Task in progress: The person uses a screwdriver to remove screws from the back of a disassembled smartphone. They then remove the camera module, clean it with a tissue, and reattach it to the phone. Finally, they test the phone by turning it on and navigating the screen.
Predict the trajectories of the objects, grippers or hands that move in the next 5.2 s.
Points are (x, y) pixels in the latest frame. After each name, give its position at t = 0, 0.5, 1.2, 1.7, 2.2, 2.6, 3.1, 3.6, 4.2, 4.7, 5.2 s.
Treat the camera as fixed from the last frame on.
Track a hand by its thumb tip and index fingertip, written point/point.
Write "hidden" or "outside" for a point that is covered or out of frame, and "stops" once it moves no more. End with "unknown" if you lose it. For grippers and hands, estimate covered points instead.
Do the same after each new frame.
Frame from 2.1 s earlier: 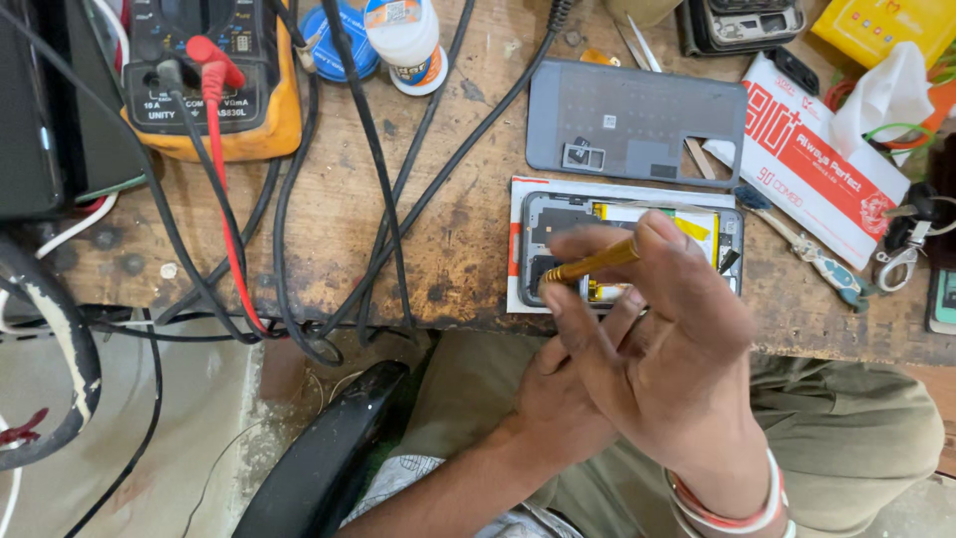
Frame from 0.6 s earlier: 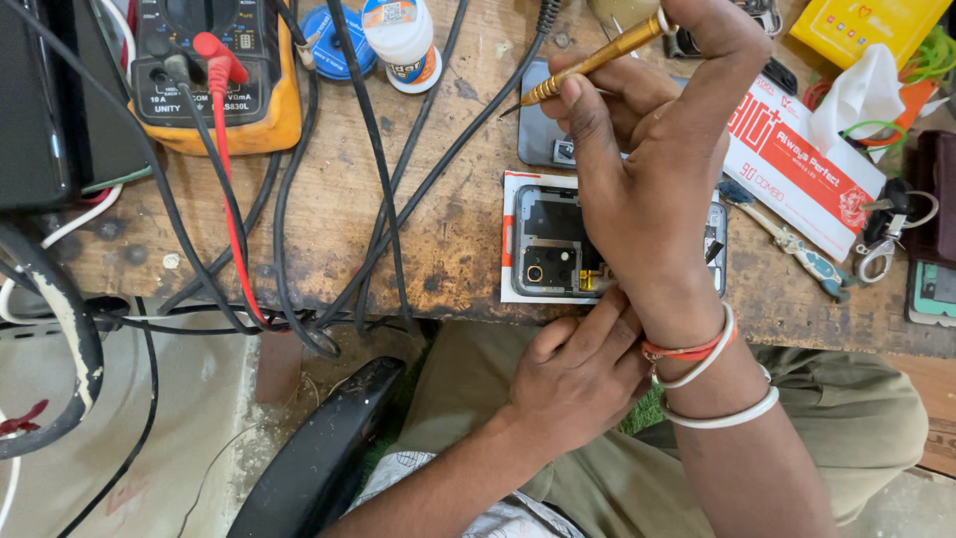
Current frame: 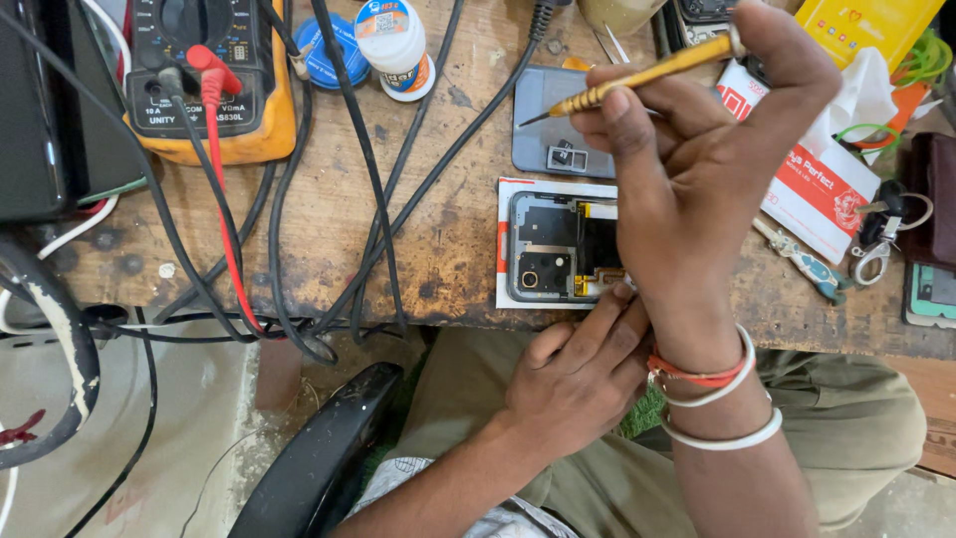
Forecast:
gold precision screwdriver: (635, 81) (649, 146) (651, 151) (581, 118) (570, 121) (563, 120) (606, 124) (670, 143) (829, 200) (818, 197) (847, 191)
smartphone with open back: (605, 251) (610, 251) (609, 250) (587, 251) (590, 252) (585, 250) (582, 252) (607, 251) (610, 256) (609, 261) (616, 267)
left hand: (638, 361)/(647, 333) (643, 356)/(652, 331) (638, 360)/(652, 338) (634, 359)/(660, 324) (633, 359)/(662, 319) (631, 361)/(658, 321) (636, 361)/(654, 328) (642, 359)/(661, 323) (643, 340)/(674, 295) (649, 343)/(677, 298) (658, 352)/(687, 316)
right hand: (612, 93)/(738, 30) (639, 166)/(755, 122) (627, 178)/(742, 132) (552, 169)/(641, 83) (565, 188)/(654, 84) (549, 173)/(642, 81) (546, 164)/(660, 66) (690, 161)/(747, 132) (821, 240)/(829, 234) (808, 250)/(826, 235) (803, 244)/(826, 238)

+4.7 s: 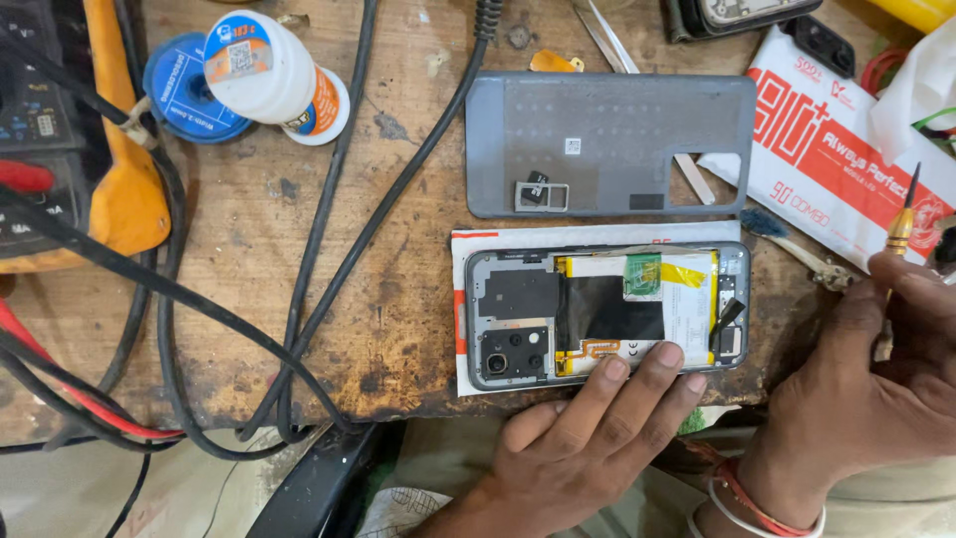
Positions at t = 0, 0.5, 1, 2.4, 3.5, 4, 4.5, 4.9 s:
gold precision screwdriver: (896, 247) (948, 274) outside stops
smartphone with open back: (606, 314) (617, 325) (655, 345) (589, 383) (626, 425) (620, 423) (620, 419) (575, 417)
white tissue: (920, 93) (920, 93) (920, 93) outside (718, 474) outside outside outside
left hand: (659, 419)/(694, 371) (671, 429)/(707, 393) (680, 473)/(714, 465) (566, 443)/(491, 300) (581, 458)/(562, 313) (581, 456)/(568, 314) (580, 455)/(550, 309) (523, 417)/(515, 292)
right hand: (868, 289)/(895, 274) (868, 303)/(903, 299) (707, 432)/(809, 306) (907, 172)/outside (660, 354)/(693, 340) (675, 335)/(718, 326) (931, 294)/outside outside

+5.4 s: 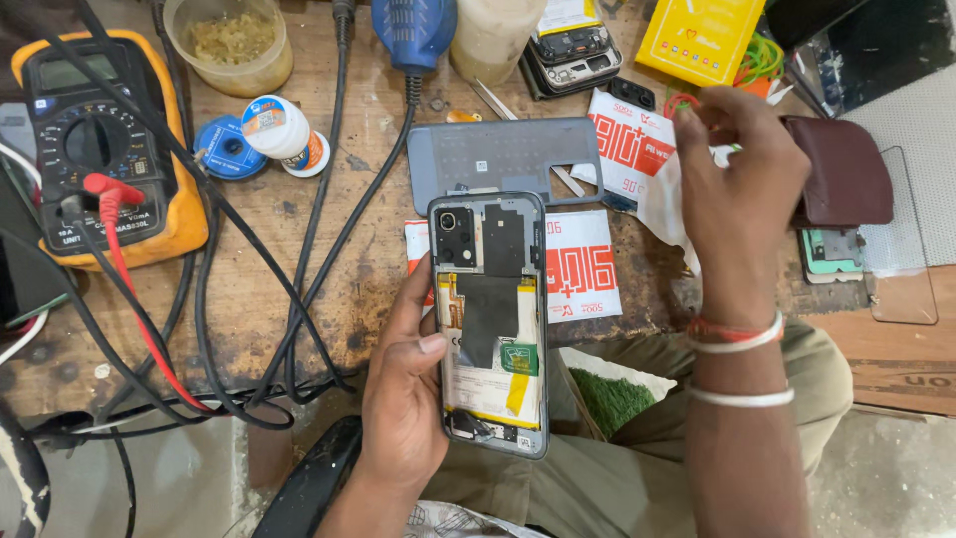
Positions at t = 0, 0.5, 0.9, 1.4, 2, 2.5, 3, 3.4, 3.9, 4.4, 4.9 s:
smartphone with open back: (490, 321) (493, 320) (490, 279) (501, 268) (494, 263) stops
white tissue: (669, 202) (657, 210) (657, 210) (657, 210) (657, 210) (702, 209) (612, 390) (599, 395) (585, 401) (574, 391) (558, 380)
black camera module cover: (630, 93) (628, 84) (649, 155) (592, 292) (509, 327) (506, 343) (535, 358) (535, 363) (526, 362) (537, 398) (530, 370)
left hand: (429, 346)/(443, 261) (441, 347)/(444, 259) (493, 337)/(435, 253) (519, 329)/(366, 266) (478, 349)/(484, 326) (474, 370)/(480, 331) (517, 400)/(508, 345) (523, 410)/(518, 339) (516, 414)/(503, 338) (539, 463)/(504, 369) (533, 428)/(517, 339)
right hand: (684, 115)/(703, 98) (606, 88)/(673, 51) (634, 192)/(719, 103) (578, 341)/(710, 249) (689, 263)/(737, 225) (720, 220)/(740, 222) (620, 381)/(636, 362) (604, 381)/(631, 335) (620, 387)/(623, 390) (588, 386)/(599, 359) (568, 386)/(589, 361)

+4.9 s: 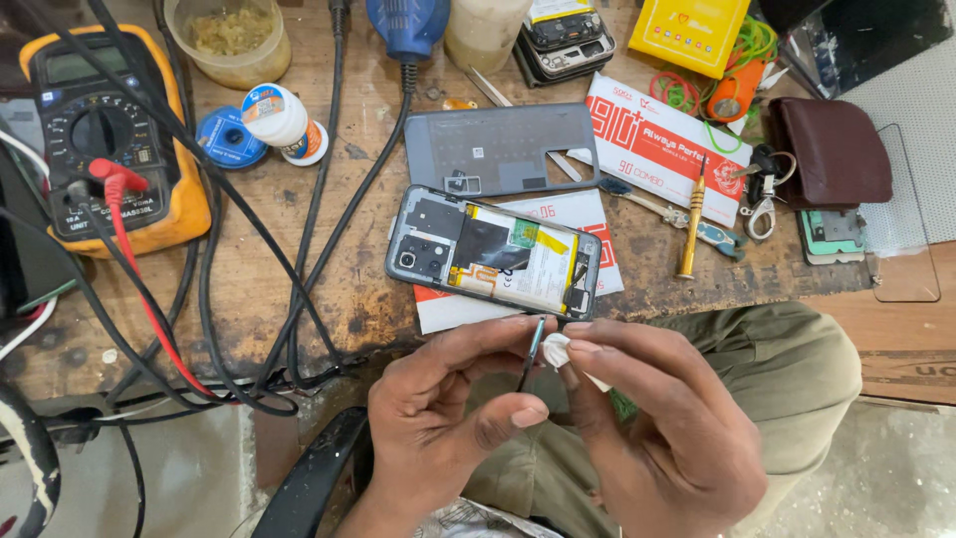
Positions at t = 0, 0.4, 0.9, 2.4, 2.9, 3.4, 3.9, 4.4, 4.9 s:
white tissue: (562, 354) (580, 371) (611, 361) (618, 353) (618, 367) (618, 380) (672, 197) stops
black camera module cover: (532, 356) (540, 357) (567, 372) (566, 371) (562, 357) (553, 360) (504, 339) (521, 349) (498, 365)
left hand: (534, 412)/(520, 325) (544, 413)/(533, 332) (571, 417)/(552, 337) (573, 417)/(544, 332) (563, 395)/(512, 296) (553, 401)/(515, 317) (526, 370)/(478, 308) (529, 367)/(491, 321) (510, 382)/(462, 342)
right hand: (570, 372)/(592, 345) (561, 388)/(631, 354) (614, 359)/(627, 322) (599, 354)/(635, 313) (588, 369)/(626, 330) (592, 383)/(629, 336) (644, 355)/(667, 334) (550, 381)/(585, 335) (471, 418)/(548, 344)

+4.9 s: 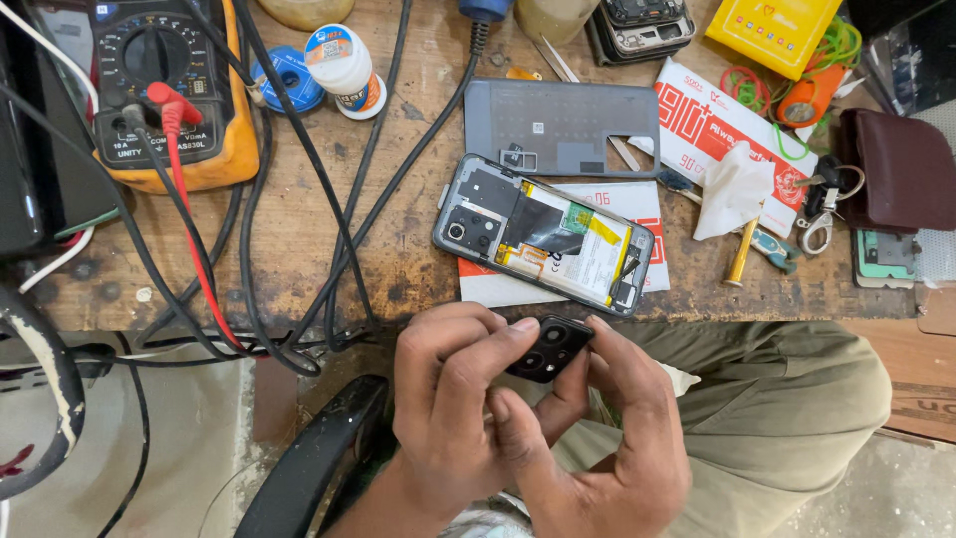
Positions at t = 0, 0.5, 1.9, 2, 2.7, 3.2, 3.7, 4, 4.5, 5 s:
smartphone with open back: (544, 235) (544, 235) (544, 235) (544, 235) (551, 239) (556, 235) (557, 239) (545, 238) (557, 250) (570, 285)
black camera module cover: (548, 348) (559, 328) (465, 227) (467, 228) (475, 233) (471, 229) (474, 231) (475, 224) (488, 237) (512, 288)
left hand: (562, 367)/(520, 321) (556, 371)/(525, 340) (433, 254)/(419, 218) (429, 252)/(419, 214) (448, 214)/(424, 223) (438, 211)/(422, 220) (443, 205)/(421, 223) (475, 220)/(424, 224) (500, 253)/(441, 228) (506, 309)/(466, 249)
right hand: (509, 398)/(599, 331) (508, 390)/(583, 308) (478, 261)/(483, 200) (479, 265)/(486, 205) (484, 270)/(487, 208) (483, 266)/(487, 205) (485, 270)/(491, 206) (533, 288)/(603, 164) (550, 309)/(631, 185) (556, 316)/(658, 223)

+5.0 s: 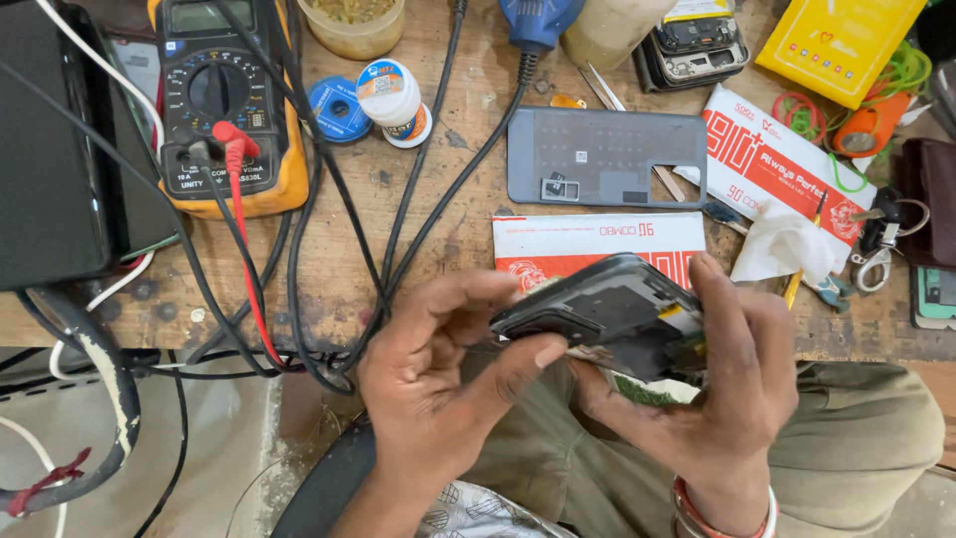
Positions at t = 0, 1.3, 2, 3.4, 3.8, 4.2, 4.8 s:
smartphone with open back: (605, 317) (660, 464) (628, 456) (578, 426) (576, 443) (570, 446) (551, 441)
left hand: (544, 346)/(506, 286) (614, 521)/(618, 446) (613, 509)/(616, 429) (559, 436)/(493, 282) (538, 389)/(554, 368) (545, 402)/(556, 371) (541, 384)/(541, 340)
right hand: (590, 348)/(702, 266) (652, 496)/(675, 438) (622, 481)/(639, 431) outside/(593, 373) (699, 479)/(527, 414) (659, 429)/(542, 373) (657, 453)/(539, 375)

